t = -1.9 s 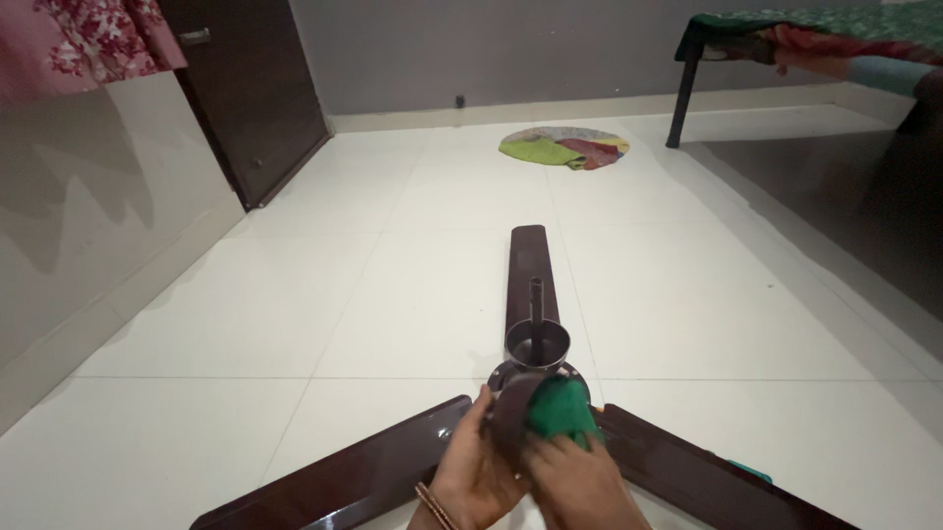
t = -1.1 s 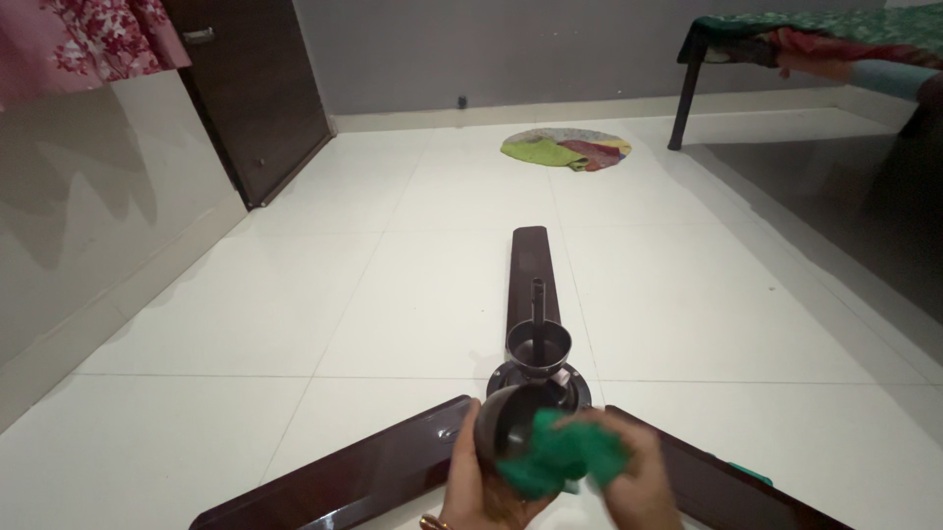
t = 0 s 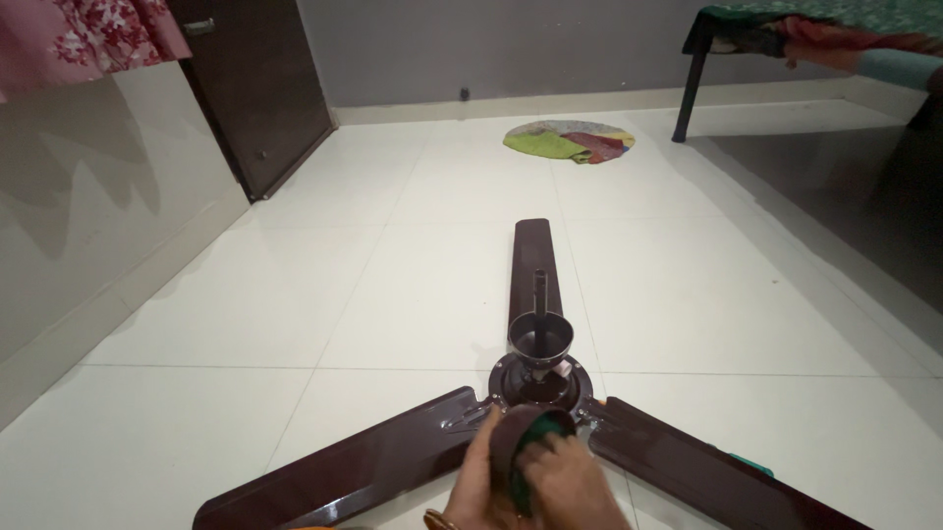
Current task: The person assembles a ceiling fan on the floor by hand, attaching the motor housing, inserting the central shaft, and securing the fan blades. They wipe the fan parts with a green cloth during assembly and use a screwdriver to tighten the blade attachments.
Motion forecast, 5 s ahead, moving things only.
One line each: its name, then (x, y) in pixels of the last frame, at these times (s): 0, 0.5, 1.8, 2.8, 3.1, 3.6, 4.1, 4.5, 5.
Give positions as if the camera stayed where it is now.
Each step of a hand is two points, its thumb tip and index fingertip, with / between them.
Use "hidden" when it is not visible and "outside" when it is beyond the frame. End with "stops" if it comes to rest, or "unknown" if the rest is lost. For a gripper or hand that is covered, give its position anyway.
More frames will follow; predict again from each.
dark brown fan canopy cup: (528, 443) (555, 430) (584, 448) (522, 458) (558, 470) (516, 446) (527, 467) (551, 472) (556, 477)
green cloth: (536, 446) hidden (617, 395) (516, 436) (557, 419) (558, 434) (517, 416) (577, 455) (534, 426)
left hand: (491, 409)/(536, 424) (527, 391)/(553, 396) (585, 459)/(538, 379) (493, 417)/(514, 407) (542, 436)/(555, 436) (468, 429)/(493, 417) (518, 428)/(527, 413) (554, 450)/(560, 433) (546, 468)/(555, 461)
right hand: (532, 500)/(527, 472) (562, 467)/(561, 428) (625, 407)/(610, 405) (521, 482)/(518, 424) (588, 429)/(571, 435) (568, 456)/(563, 444) (528, 455)/(524, 422) (574, 420)/(577, 424) (564, 423)/(553, 410)

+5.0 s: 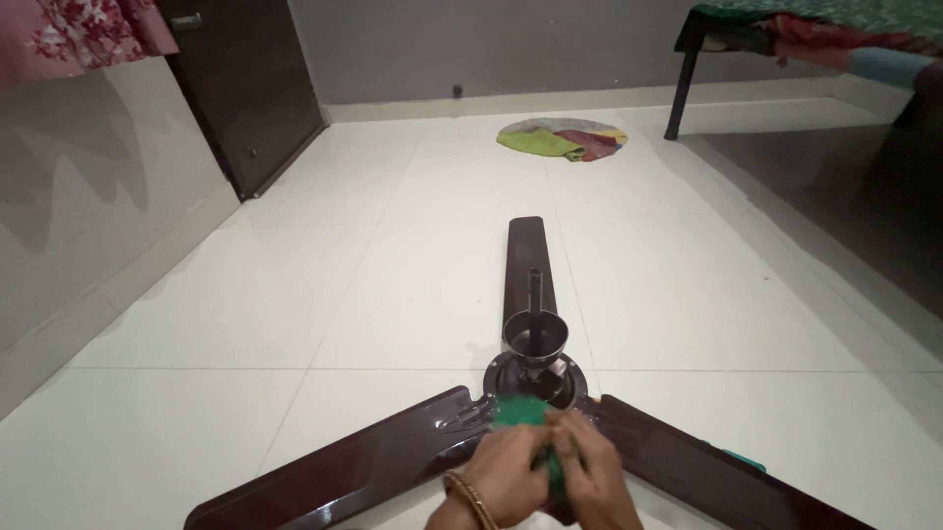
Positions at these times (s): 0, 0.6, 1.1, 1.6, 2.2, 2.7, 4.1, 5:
dark brown fan canopy cup: (551, 478) (560, 438) (528, 430) (571, 480) (528, 458) (544, 455) (536, 461) (545, 430)
green cloth: (529, 427) (592, 460) (566, 459) (638, 442) (536, 477) (581, 463) (556, 473) (581, 459)
left hand: (541, 470)/(550, 462) (567, 452)/(533, 432) (510, 421)/(523, 407) (539, 465)/(581, 431) (512, 419)/(540, 423) (566, 456)/(557, 421) (514, 422)/(534, 426) (557, 411)/(543, 408)
right hand: (559, 425)/(548, 411) (608, 402)/(585, 441) (606, 418)/(591, 420) (712, 397)/(674, 407) (535, 495)/(528, 427) (562, 459)/(571, 432) (565, 492)/(535, 451) (571, 457)/(568, 418)

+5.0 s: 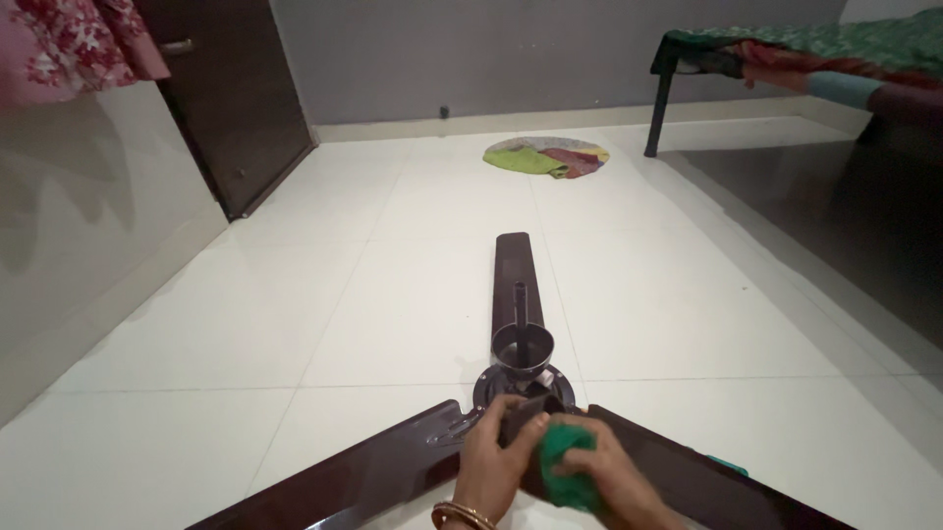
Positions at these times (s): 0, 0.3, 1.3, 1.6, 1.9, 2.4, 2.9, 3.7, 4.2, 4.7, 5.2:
dark brown fan canopy cup: (533, 437) (551, 425) (583, 389) (512, 367) (457, 328) (454, 281) (506, 274) (547, 237) (524, 251) stops
green cloth: (569, 465) (713, 426) outside hidden hidden hidden hidden hidden hidden hidden hidden
left hand: (545, 418)/(531, 416) (523, 382)/(526, 388) (535, 336)/(564, 353) (448, 313)/(505, 329) (404, 270)/(481, 288) (389, 270)/(410, 269) (471, 247)/(482, 266) (530, 236)/(530, 223) (508, 278)/(531, 261) (507, 282)/(529, 269) (515, 290)/(533, 275)
right hand: (559, 463)/(557, 427) (729, 427)/(702, 394) outside/(902, 490) (651, 406)/(649, 373) (461, 382)/(476, 319) (490, 276)/(487, 276) (556, 257)/(543, 263) (601, 251)/(586, 248) (588, 272)/(586, 264) (580, 274)/(582, 264) (535, 288)/(546, 280)

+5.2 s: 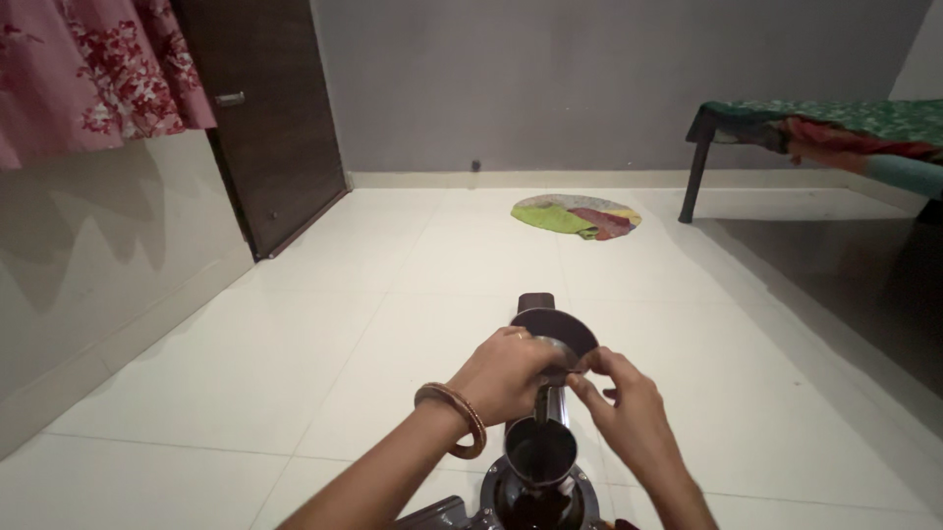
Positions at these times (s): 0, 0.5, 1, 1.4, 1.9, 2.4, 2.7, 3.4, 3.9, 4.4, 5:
dark brown fan canopy cup: (557, 343) (553, 346) (553, 347) (563, 337) (592, 344) (599, 352) (605, 337) (620, 341) (608, 338) (606, 341) (599, 342)
left hand: (547, 381)/(567, 366) (541, 413)/(525, 390) (549, 405)/(542, 394) (551, 407)/(546, 398) (569, 363)/(571, 351) (569, 376)/(574, 358) (587, 377)/(572, 358) (560, 357)/(551, 342) (566, 344)/(549, 357) (553, 356)/(545, 367) (577, 356)/(558, 354)
right hand: (568, 378)/(580, 368) (570, 372)/(582, 367) (569, 368)/(583, 363) (582, 364)/(588, 361) (646, 363)/(604, 374) (644, 368)/(601, 384) (647, 357)/(616, 372) (671, 358)/(641, 376) (652, 357)/(620, 370) (643, 358)/(627, 381) (637, 365)/(617, 383)

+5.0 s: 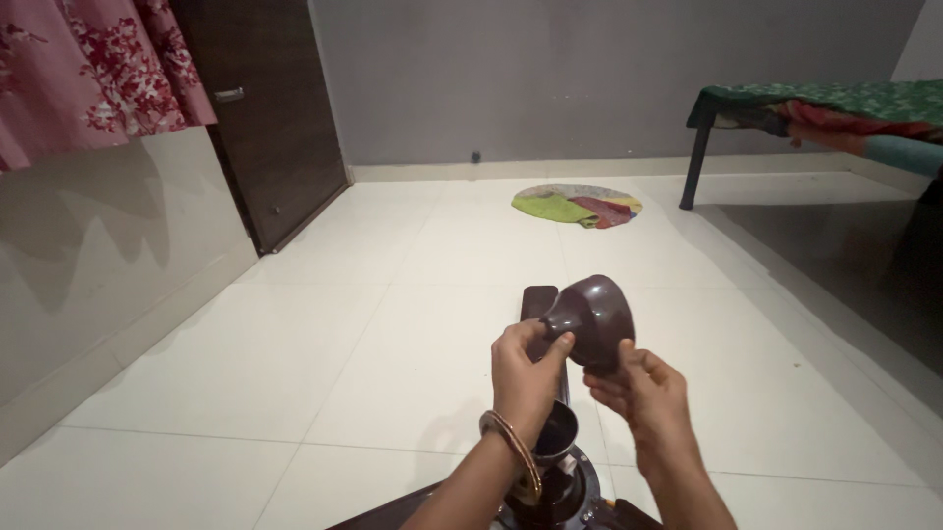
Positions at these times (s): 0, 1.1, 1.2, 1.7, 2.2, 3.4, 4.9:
dark brown fan canopy cup: (591, 321) (561, 326) (557, 326) (548, 330) (536, 333) (551, 335) (552, 330)
left hand: (569, 334)/(551, 333) (552, 396)/(545, 389) (552, 397)/(547, 392) (549, 397)/(540, 385) (548, 398)/(536, 394) (528, 330)/(518, 324) (525, 306)/(492, 316)
right hand: (628, 343)/(609, 362) (573, 345)/(587, 341) (573, 347)/(588, 345) (562, 348)/(580, 345) (558, 347)/(564, 332) (547, 364)/(573, 359) (536, 396)/(537, 389)

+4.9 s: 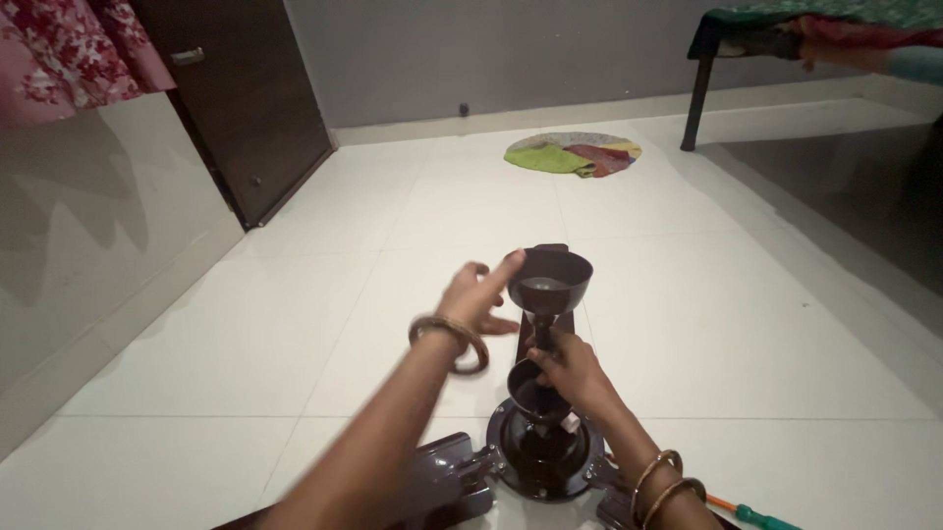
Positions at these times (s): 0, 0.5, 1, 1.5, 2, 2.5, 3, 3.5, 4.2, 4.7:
dark brown fan canopy cup: (548, 283) (545, 280) (551, 284) (548, 292) (540, 297) (540, 292) (519, 297) (527, 295) (529, 297) (516, 300)
left hand: (517, 258)/(484, 272) (517, 286)/(517, 278) (515, 280)/(512, 276) (517, 290)/(527, 292) (549, 370)/(537, 337) (560, 359)/(552, 352) (551, 357)/(537, 350) (550, 359)/(533, 356) (556, 358)/(543, 342) (551, 358)/(537, 343)
right hand: (534, 352)/(535, 345) (543, 351)/(541, 339) (537, 351)/(543, 342) (538, 352)/(539, 344) (598, 310)/(603, 284) (546, 315)/(568, 313) (571, 302)/(572, 256) (522, 330)/(548, 323) (553, 310)/(559, 302) (539, 315)/(551, 280)

